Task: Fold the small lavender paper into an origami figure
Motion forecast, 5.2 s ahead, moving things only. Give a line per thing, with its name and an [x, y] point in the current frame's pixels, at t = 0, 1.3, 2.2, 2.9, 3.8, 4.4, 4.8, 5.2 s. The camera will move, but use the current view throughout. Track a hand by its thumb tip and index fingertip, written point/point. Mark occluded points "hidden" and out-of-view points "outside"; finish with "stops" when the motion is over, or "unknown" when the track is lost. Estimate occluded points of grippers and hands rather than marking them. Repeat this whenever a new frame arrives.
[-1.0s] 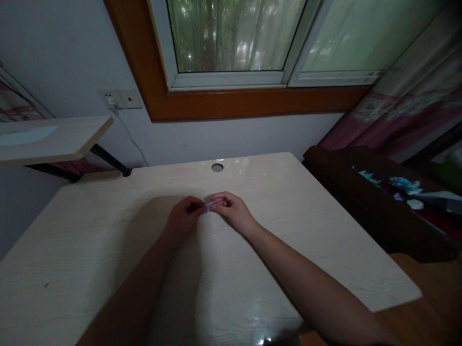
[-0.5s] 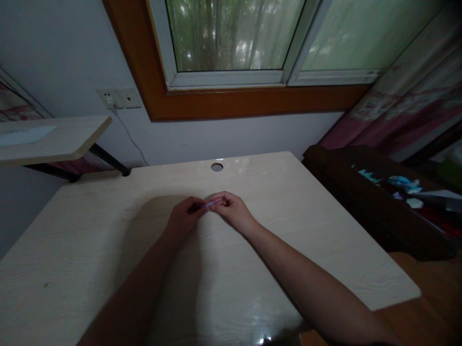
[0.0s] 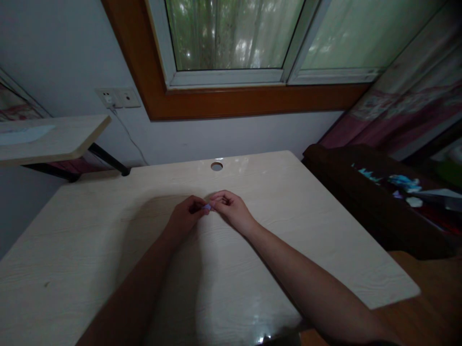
left hand: [208, 211]/[204, 206] [207, 206]/[207, 212] stops

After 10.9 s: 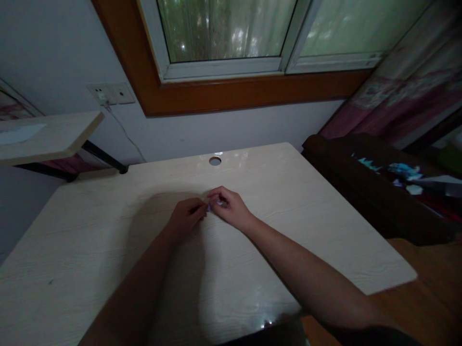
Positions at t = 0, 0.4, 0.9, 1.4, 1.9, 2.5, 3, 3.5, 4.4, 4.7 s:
small lavender origami paper: [210, 206] [209, 204] [209, 199] [210, 196] [209, 195] [207, 203] [204, 206] [209, 196] stops
left hand: [207, 207]/[205, 216] [204, 204]/[203, 213] [204, 203]/[204, 211] [201, 202]/[203, 209] [202, 202]/[202, 210] [206, 206]/[202, 216] [204, 201]/[205, 215] [205, 203]/[204, 214] [201, 199]/[205, 210] [203, 199]/[205, 208]
right hand: [211, 204]/[209, 198] [215, 196]/[214, 191] [211, 200]/[212, 192] [212, 197]/[215, 188] [212, 196]/[215, 188] [207, 205]/[207, 196] [209, 201]/[209, 194] [214, 194]/[214, 187] stops

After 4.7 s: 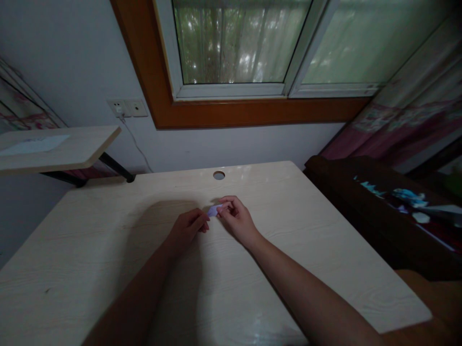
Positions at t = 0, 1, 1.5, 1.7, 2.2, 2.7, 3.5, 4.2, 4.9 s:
right hand: [219, 209]/[220, 202] [213, 219]/[213, 205] [214, 216]/[217, 200] [214, 216]/[217, 199] [215, 217]/[216, 201] [214, 215]/[215, 201] [218, 211]/[224, 204] [218, 210]/[219, 201] [215, 216]/[214, 207]

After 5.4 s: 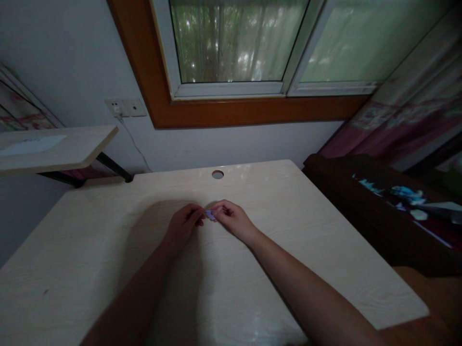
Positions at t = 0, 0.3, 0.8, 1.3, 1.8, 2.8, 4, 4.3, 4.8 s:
left hand: [202, 211]/[203, 214] [205, 214]/[204, 213] [208, 219]/[208, 214] [209, 220]/[211, 216] [207, 219]/[209, 217] [210, 220]/[211, 224] [208, 216]/[211, 221] stops

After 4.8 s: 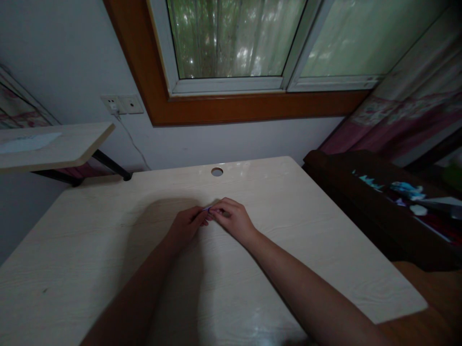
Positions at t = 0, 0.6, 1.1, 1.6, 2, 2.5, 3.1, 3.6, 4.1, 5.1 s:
left hand: [207, 212]/[211, 217] [207, 212]/[209, 218] [205, 212]/[212, 209] [204, 211]/[210, 208] [204, 211]/[209, 208] [202, 214]/[206, 207] stops

